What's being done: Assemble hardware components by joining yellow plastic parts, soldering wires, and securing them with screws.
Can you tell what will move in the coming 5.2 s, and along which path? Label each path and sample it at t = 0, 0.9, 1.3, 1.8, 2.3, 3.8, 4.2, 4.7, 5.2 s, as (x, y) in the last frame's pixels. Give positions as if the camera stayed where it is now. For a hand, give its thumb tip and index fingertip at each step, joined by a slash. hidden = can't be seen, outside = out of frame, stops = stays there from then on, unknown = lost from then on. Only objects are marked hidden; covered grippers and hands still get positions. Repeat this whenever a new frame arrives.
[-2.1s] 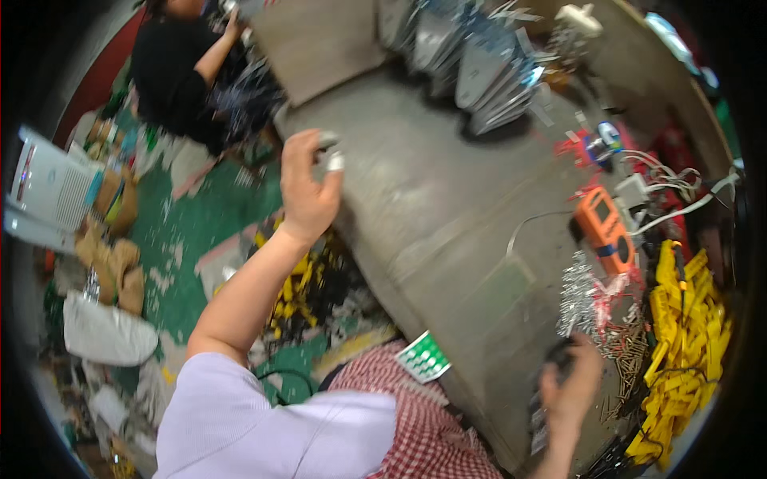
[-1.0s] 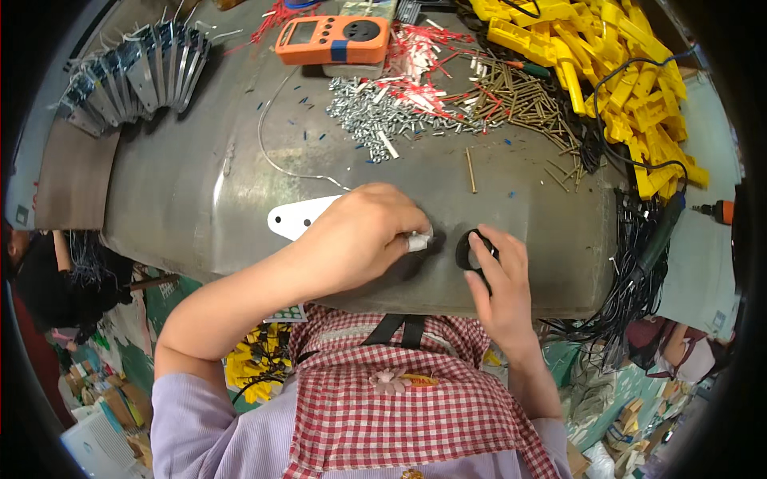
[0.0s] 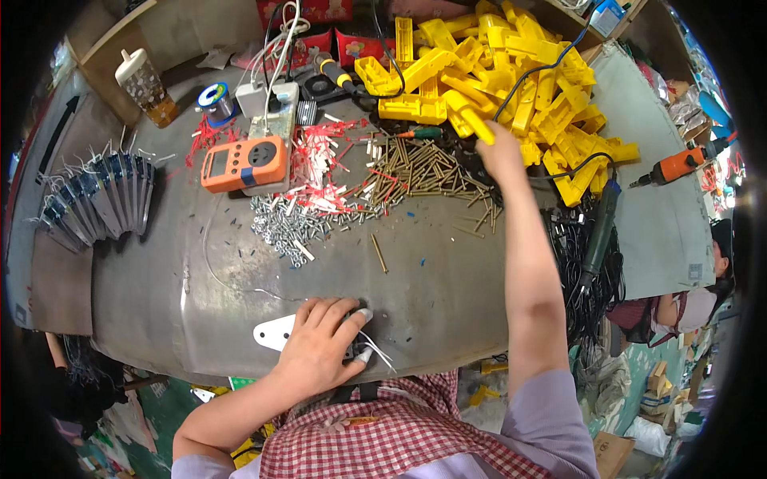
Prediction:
yellow T-shaped plastic housing: (467, 116) (267, 261) (316, 294) (327, 269) (315, 263) (380, 316) (380, 320) stops
long brass screw: (379, 253) (395, 248) (335, 289) (353, 259) hidden hidden hidden hidden (406, 317)
long brass screw: hidden hidden hidden (410, 233) (390, 269) hidden (396, 349) (404, 345) (403, 348)
dark green electric screwdriver: (599, 234) (599, 234) (599, 234) (599, 234) (599, 234) (599, 234) (607, 212) (507, 285) (495, 293)
left hand: (360, 360)/(364, 314) (264, 293)/(250, 257) (302, 306)/(297, 262) (332, 296)/(324, 247) (323, 294)/(305, 244) (353, 357)/(347, 304) (348, 357)/(341, 307) (355, 359)/(349, 309) (356, 361)/(346, 309)
right hand: (480, 139)/(487, 123) (389, 254)/(386, 240) (363, 279)/(335, 265) (388, 250)/(400, 212) (384, 261)/(403, 210) (417, 344)/(400, 308) (592, 234)/(615, 219) (561, 260)/(536, 237) (546, 267)/(524, 243)

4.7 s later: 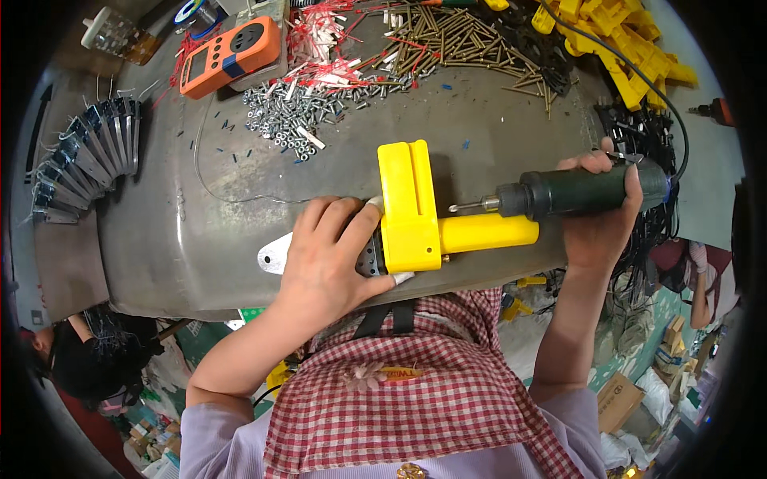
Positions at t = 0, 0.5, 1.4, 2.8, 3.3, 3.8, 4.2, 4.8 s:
black plastic spacer: (394, 239) (394, 239) (394, 239) (394, 239) (394, 239) (379, 228) (383, 238) (381, 240)
long brass screw: hidden (448, 221) (459, 211) (448, 210) (447, 211) (457, 200) hidden hidden
long brass screw: (446, 257) (445, 261) (449, 257) hidden (442, 253) (432, 247) (437, 253) (439, 253)
dark green electric screwdriver: (573, 192) (560, 199) (557, 192) (552, 197) (550, 198) (552, 179) (547, 169) (551, 178)
left hand: (385, 274)/(376, 211) (386, 277)/(372, 210) (398, 279)/(377, 202) (343, 236)/(334, 229) (347, 235)/(338, 220) (368, 253)/(346, 220) (351, 240)/(352, 223) (351, 240)/(353, 218)
right hand: (635, 173)/(604, 140) (620, 177)/(593, 142) (611, 172)/(590, 141) (610, 183)/(589, 145) (614, 189)/(596, 150) (610, 162)/(587, 131) (609, 141)/(584, 115) (611, 153)/(586, 123)

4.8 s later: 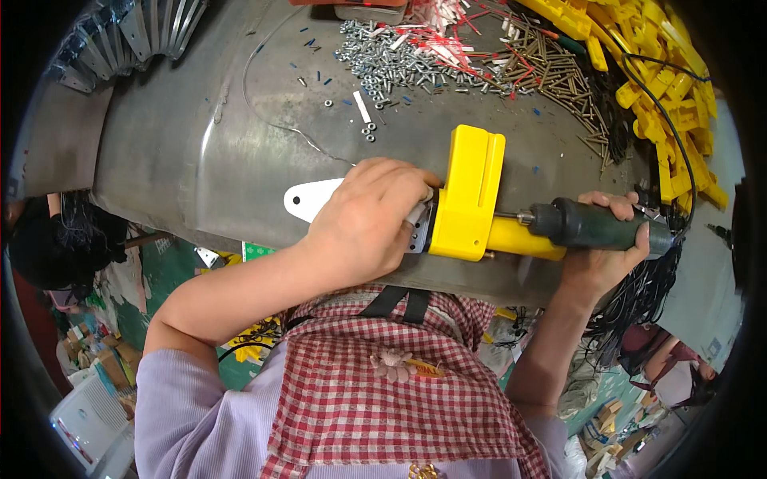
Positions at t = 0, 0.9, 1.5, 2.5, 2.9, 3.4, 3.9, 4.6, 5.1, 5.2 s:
perforated metal heating plate with white leads: (356, 211) (345, 201) (359, 208) (356, 199) (342, 201) (343, 192) (336, 220) (364, 216) stops
black plastic spacer: (430, 222) (431, 219) (432, 217) (417, 217) (410, 211) hidden hidden (416, 212) stops
yellow T-shaped plastic housing: (475, 211) (457, 204) (474, 205) (462, 207) (455, 200) (445, 196) (406, 176) (467, 229) stops
long brass screw: (490, 255) (471, 246) (489, 248) (473, 252) (468, 245) hidden hidden hidden hidden hidden
dark green electric screwdriver: (594, 228) (577, 266) (578, 273) (573, 276) (570, 270) (566, 267) (641, 216) stops
black power cord with blue and brown wires: hidden hidden hidden hidden hidden hidden hidden (681, 257) (613, 195) (623, 206)
white insulating sleeve: (362, 107) (362, 107) (362, 107) (362, 107) (362, 107) (362, 107) (362, 107) (362, 107) (391, 122) (397, 126)
left hand: (404, 211)/(422, 190) (412, 232)/(419, 148) (322, 121)/(330, 100) (386, 252)/(390, 243) (385, 234)/(386, 216) (372, 247)/(386, 230) (337, 215)/(336, 168) (511, 366)/(558, 322) (353, 115)/(381, 97) (346, 121)/(374, 108)
right hand: (645, 229)/(635, 196) (636, 280)/(632, 241) (628, 277)/(625, 243) (630, 287)/(624, 250) (625, 277)/(617, 243) (621, 274)/(615, 243) (636, 240)/(642, 250) (711, 224)/(700, 210) (620, 202)/(634, 184) (523, 222)/(533, 191)

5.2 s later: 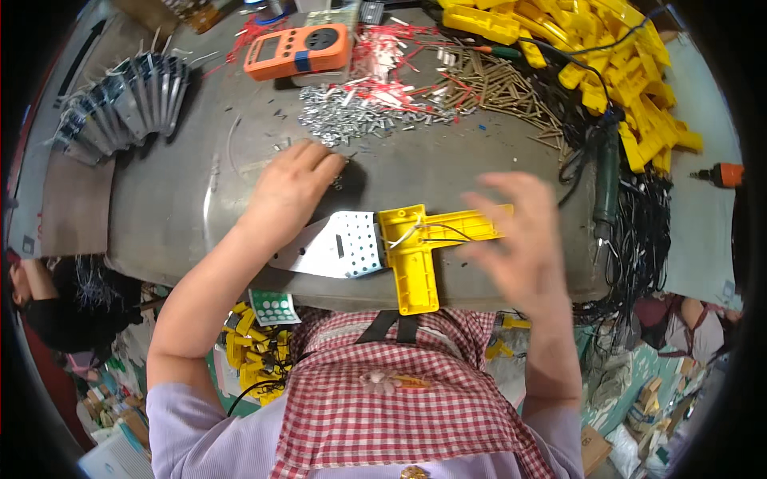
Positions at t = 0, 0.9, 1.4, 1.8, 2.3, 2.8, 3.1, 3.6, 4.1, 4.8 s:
black power cord with blue and brown wires: (572, 186) (550, 212) (558, 178) (543, 199) (535, 200) (550, 186) (559, 207) (559, 203) (554, 198) (547, 192)
white insulating sleeve: (350, 175) (400, 194) (392, 222) (381, 189) (381, 187) (443, 192) (466, 180) (460, 225) (458, 231) (437, 199)
white insulating sleeve: hidden hidden hidden hidden hidden hidden (350, 109) (395, 176) (427, 192) hidden
left hand: (312, 179)/(333, 162) (388, 200)/(391, 184) (391, 234)/(395, 219) (391, 199)/(384, 184) (394, 200)/(386, 182) (427, 205)/(436, 187) (354, 119)/(348, 99) (392, 182)/(390, 168) (430, 197)/(427, 180) (420, 213)/(421, 193)
right hand: (481, 230)/(479, 200) (451, 252)/(451, 219) (505, 200)/(509, 185) (450, 211)/(448, 198) (437, 217)/(433, 206) (467, 206)/(460, 153) (480, 178)/(462, 173) (464, 198)/(464, 186) (463, 206)/(476, 197) (462, 215)/(461, 181)

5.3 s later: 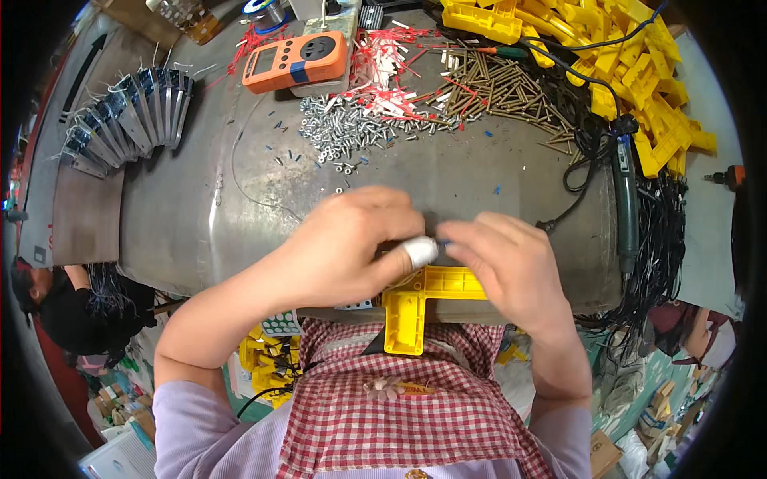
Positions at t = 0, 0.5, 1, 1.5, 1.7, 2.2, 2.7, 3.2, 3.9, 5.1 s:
black power cord with blue and brown wires: (549, 224) (589, 216) (610, 235) (629, 253) (628, 256) (610, 302) (601, 325) (607, 319) (601, 226) (614, 257)
small red-wired component: hidden hidden (467, 108) (468, 116) (464, 159) (443, 175) (446, 188) (438, 183) (533, 219) (546, 241)
left hand: (415, 248)/(405, 243) (419, 344)/(390, 328) (445, 121)/(446, 97) (443, 129)/(441, 114) (444, 164)/(444, 146) (419, 185)/(426, 165) (425, 195)/(424, 179) (406, 192)/(419, 170) (502, 222)/(494, 211) (524, 243)/(531, 229)
right hand: (453, 257)/(452, 231) (509, 242)/(511, 230) (531, 365)/(542, 361) (572, 431)/(591, 452) (564, 440)/(569, 461) outside (565, 463)/outside (569, 477)/outside (530, 241)/(544, 212) (594, 264)/(584, 261)

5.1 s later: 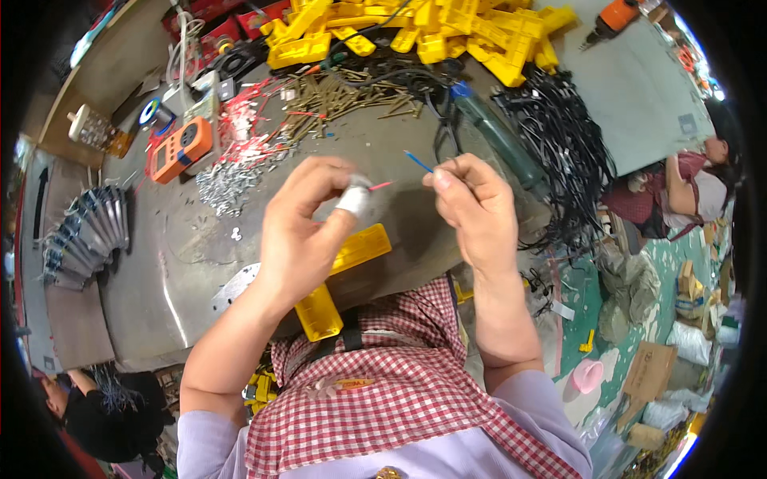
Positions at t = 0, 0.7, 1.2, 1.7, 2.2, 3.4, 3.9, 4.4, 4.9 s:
perforated metal heating plate with white leads: (249, 285) (248, 299) stops
black power cord with blue and brown wires: (455, 162) (388, 205) (367, 176) (351, 173) (351, 174) (357, 188) (342, 184) (334, 174) (344, 179)
small red-wired component: (378, 187) (259, 261) (272, 270) (279, 243) (302, 241) (271, 241) (272, 241) (275, 242) hidden
left hand: (355, 199)/(355, 185) (260, 250)/(256, 239) (276, 261)/(270, 248) (289, 244)/(284, 241) (297, 253)/(289, 242) (286, 247)/(278, 232) (289, 249)/(264, 221) (285, 250)/(267, 202) (272, 244)/(241, 206)
right hand: (434, 179)/(428, 183) (315, 265)/(301, 261) (323, 232)/(321, 223) (310, 230)/(313, 223) (315, 234)/(317, 223) (306, 226)/(310, 220) (294, 229)/(297, 225) (302, 229)/(297, 216) (293, 231)/(299, 230)

